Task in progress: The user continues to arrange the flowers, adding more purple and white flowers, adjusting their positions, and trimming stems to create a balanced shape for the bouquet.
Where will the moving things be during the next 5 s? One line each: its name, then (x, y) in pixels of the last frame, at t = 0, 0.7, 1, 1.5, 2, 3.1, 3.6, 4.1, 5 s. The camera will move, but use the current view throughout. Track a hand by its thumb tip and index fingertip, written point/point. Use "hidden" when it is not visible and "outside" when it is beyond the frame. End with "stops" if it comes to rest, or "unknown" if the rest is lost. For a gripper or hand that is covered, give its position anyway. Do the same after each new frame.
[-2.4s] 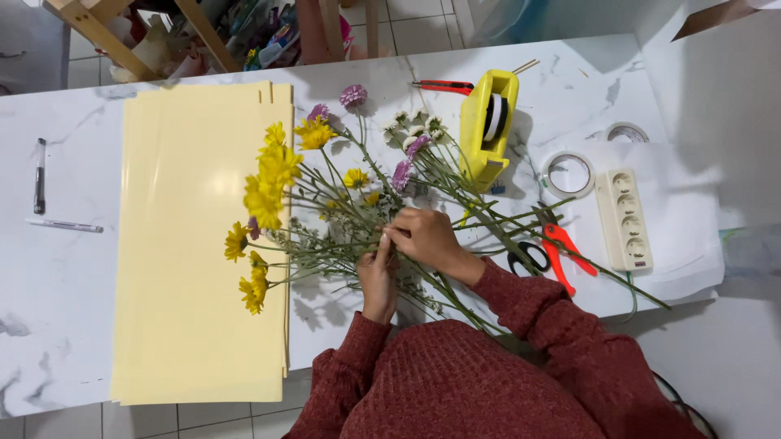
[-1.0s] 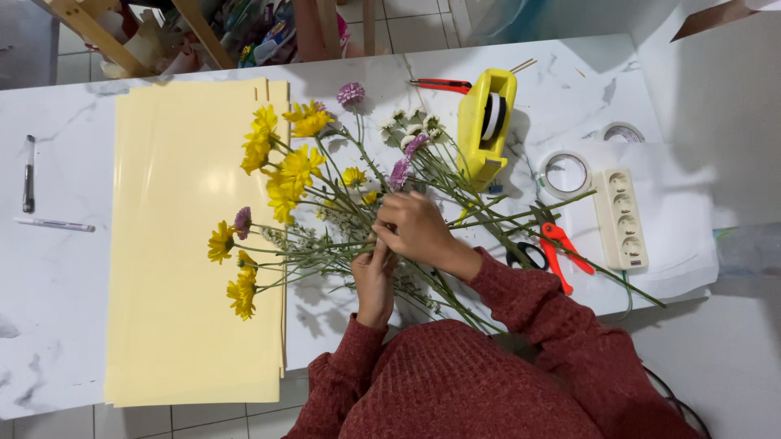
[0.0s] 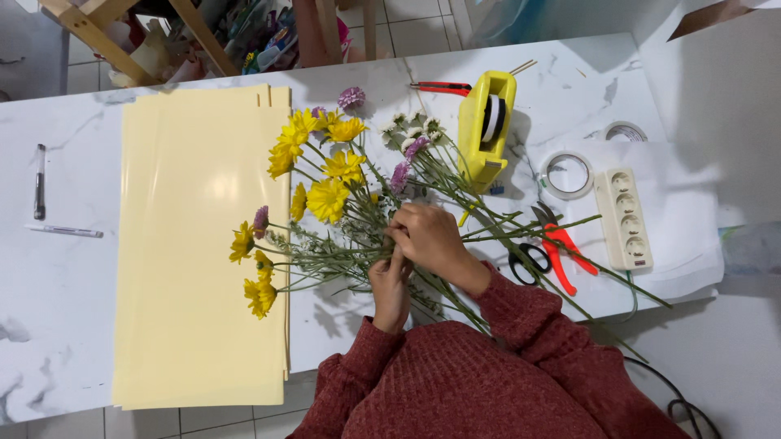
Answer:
bouquet of yellow and purple flowers: (348, 238) (336, 239) (341, 239) (355, 241) (352, 245) (350, 251) (347, 254) stops
yellow flower stem: (371, 196) (371, 196) (371, 196) hidden hidden (399, 206) (378, 202) hidden hidden
left hand: (401, 249)/(411, 255) (379, 240)/(394, 242) (389, 237)/(396, 264) (412, 240)/(423, 247) (404, 246)/(412, 242) (401, 271)/(405, 261) (399, 274)/(399, 261) (399, 273)/(402, 261) (399, 272)/(397, 256)
right hand: (391, 232)/(398, 233) (399, 256)/(394, 243) (397, 247)/(398, 249) (419, 255)/(425, 259) (446, 279)/(424, 259) (414, 246)/(406, 224) (403, 231)/(400, 218) (403, 195)/(397, 188) (423, 248)/(423, 243)

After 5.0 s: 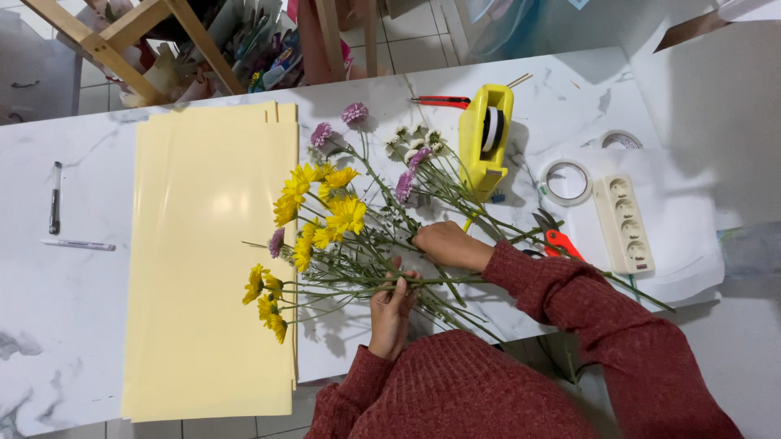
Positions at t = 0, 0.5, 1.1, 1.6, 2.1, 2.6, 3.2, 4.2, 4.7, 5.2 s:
bouquet of yellow and purple flowers: (351, 266) (351, 267) (344, 258) (349, 249) (346, 253) stops
yellow flower stem: hidden (456, 205) (472, 198) (432, 250) (393, 267) (392, 266) (385, 265) (386, 267) hidden hidden
left hand: (404, 280)/(402, 264) (405, 282)/(406, 268) (393, 270)/(393, 257) (398, 258)/(403, 250) (401, 262)/(399, 249) (407, 259)/(402, 248) (400, 255)/(400, 251) (404, 256)/(396, 242) stops
right hand: (427, 255)/(427, 251) (434, 213)/(435, 211) (510, 202)/(502, 198) (476, 245)/(468, 243) (428, 258)/(423, 257) (428, 258)/(426, 258) (423, 263)/(417, 263) (421, 263)/(418, 267) (420, 263)/(412, 263) (422, 263)/(418, 267)

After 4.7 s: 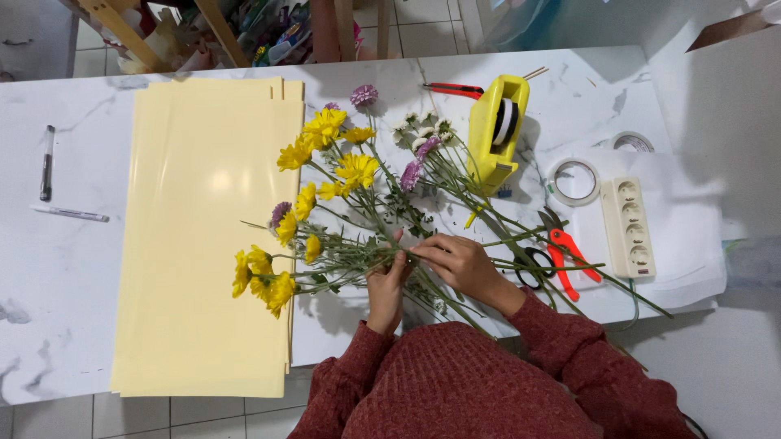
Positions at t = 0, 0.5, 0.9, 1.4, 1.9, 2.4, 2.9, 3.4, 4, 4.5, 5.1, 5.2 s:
purple flower stem: (493, 212) (493, 212) (493, 212) (493, 212) (492, 209) (501, 198) (511, 174) (425, 252) (414, 264) (418, 267) (428, 258) (427, 259)
left hand: (406, 242)/(397, 234) (407, 246)/(398, 234) (398, 247)/(399, 229) (400, 244)/(401, 229) (381, 250)/(383, 239) (376, 254)/(375, 239) (373, 258)/(372, 246) (382, 245)/(384, 241) (378, 245)/(381, 241) (379, 243)/(380, 238) (383, 244)/(384, 250) (378, 240)/(388, 241)
right hand: (424, 255)/(415, 254) (426, 255)/(421, 259) (425, 255)/(416, 257) (434, 253)/(419, 252) (498, 216)/(497, 208) (503, 204)/(503, 191) (515, 183)/(507, 172) (434, 257)/(425, 253) (426, 265)/(417, 262) (434, 266)/(425, 264) (444, 260)/(437, 257) (441, 261)/(433, 257)

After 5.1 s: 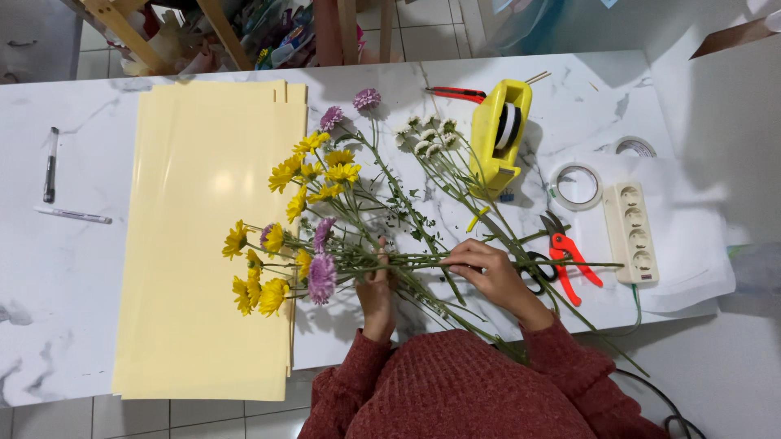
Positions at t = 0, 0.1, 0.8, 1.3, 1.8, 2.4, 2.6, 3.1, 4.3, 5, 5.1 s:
bouquet of yellow and purple flowers: (342, 248) (341, 248) (342, 247) (346, 249) (345, 249) (352, 247) (354, 244) (359, 242) stops
purple flower stem: (433, 265) (432, 265) (431, 260) (412, 262) (414, 262) hidden hidden hidden hidden hidden hidden
left hand: (388, 249)/(389, 256) (383, 245)/(393, 246) (384, 255)/(395, 263) (390, 245)/(402, 249) (389, 251)/(403, 257) (394, 255)/(407, 252) (401, 254)/(412, 248) (406, 248)/(407, 240) (409, 239)/(429, 254) (407, 242)/(403, 230) (408, 242)/(405, 231)
right hand: (450, 267)/(442, 263) (446, 267)/(438, 263) (442, 263)/(437, 263) (431, 264)/(415, 262) (433, 269)/(417, 265) (424, 265)/(412, 264) (428, 263)/(414, 263) (425, 262)/(413, 260) (415, 252)/(412, 250) stops

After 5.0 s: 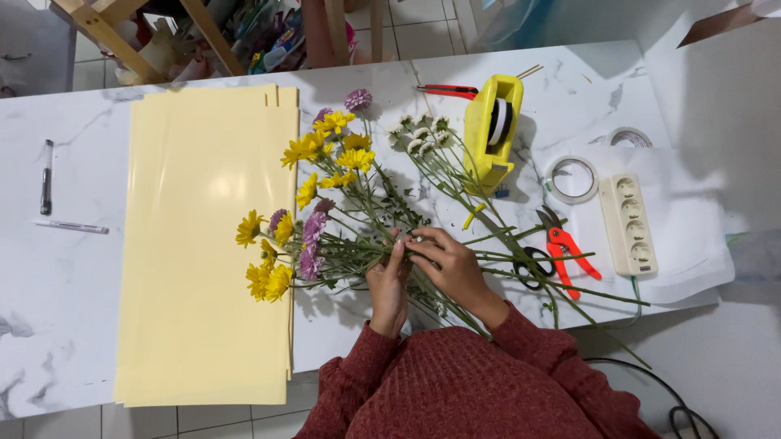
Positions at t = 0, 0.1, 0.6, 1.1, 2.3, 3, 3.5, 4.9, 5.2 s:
bouquet of yellow and purple flowers: (356, 240) (356, 240) (359, 239) (357, 243) (343, 254) (341, 258) (342, 257) (344, 253) (344, 250)
long white flower stem: (482, 199) (482, 199) (482, 199) (482, 199) (487, 209) (533, 128) (541, 100) (503, 219) (502, 223)
left hand: (402, 243)/(398, 231) (403, 243)/(401, 232) (404, 240)/(409, 232) (401, 246)/(403, 235) (379, 266)/(384, 251) (380, 272)/(387, 257) (382, 270)/(384, 253) (383, 267)/(389, 251) (385, 263)/(387, 250)
right hand: (414, 255)/(408, 247) (415, 254)/(409, 249) (417, 255)/(411, 252) (426, 261)/(416, 257) (485, 221)/(484, 206) (537, 138)/(534, 124) (533, 103)/(524, 88) (495, 224)/(483, 210) (503, 232)/(498, 216)

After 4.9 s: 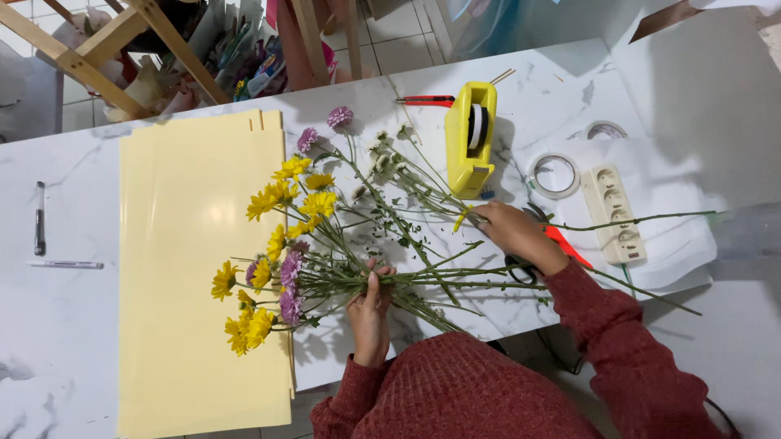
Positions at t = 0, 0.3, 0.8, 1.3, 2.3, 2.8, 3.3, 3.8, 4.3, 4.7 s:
long white flower stem: (488, 219) (488, 224) (487, 225) (494, 226) (461, 188) (436, 170) (432, 146) (421, 210) (422, 216) (422, 216)
left hand: (374, 277)/(379, 261) (376, 273)/(377, 260) (368, 271)/(371, 259) (371, 275)/(371, 261) (375, 277)/(375, 260) (370, 278)/(372, 261) (369, 280)/(371, 263) (367, 276)/(367, 261) (356, 261)/(357, 250) (354, 262)/(354, 250)
right hand: (482, 225)/(469, 213) (490, 232)/(484, 217) (486, 229)/(481, 225) (508, 222)/(505, 221) (475, 194)/(470, 192) (466, 188)/(463, 178) (457, 152)/(456, 152) (442, 215)/(437, 216) (529, 207)/(518, 197) (565, 252)/(569, 237)

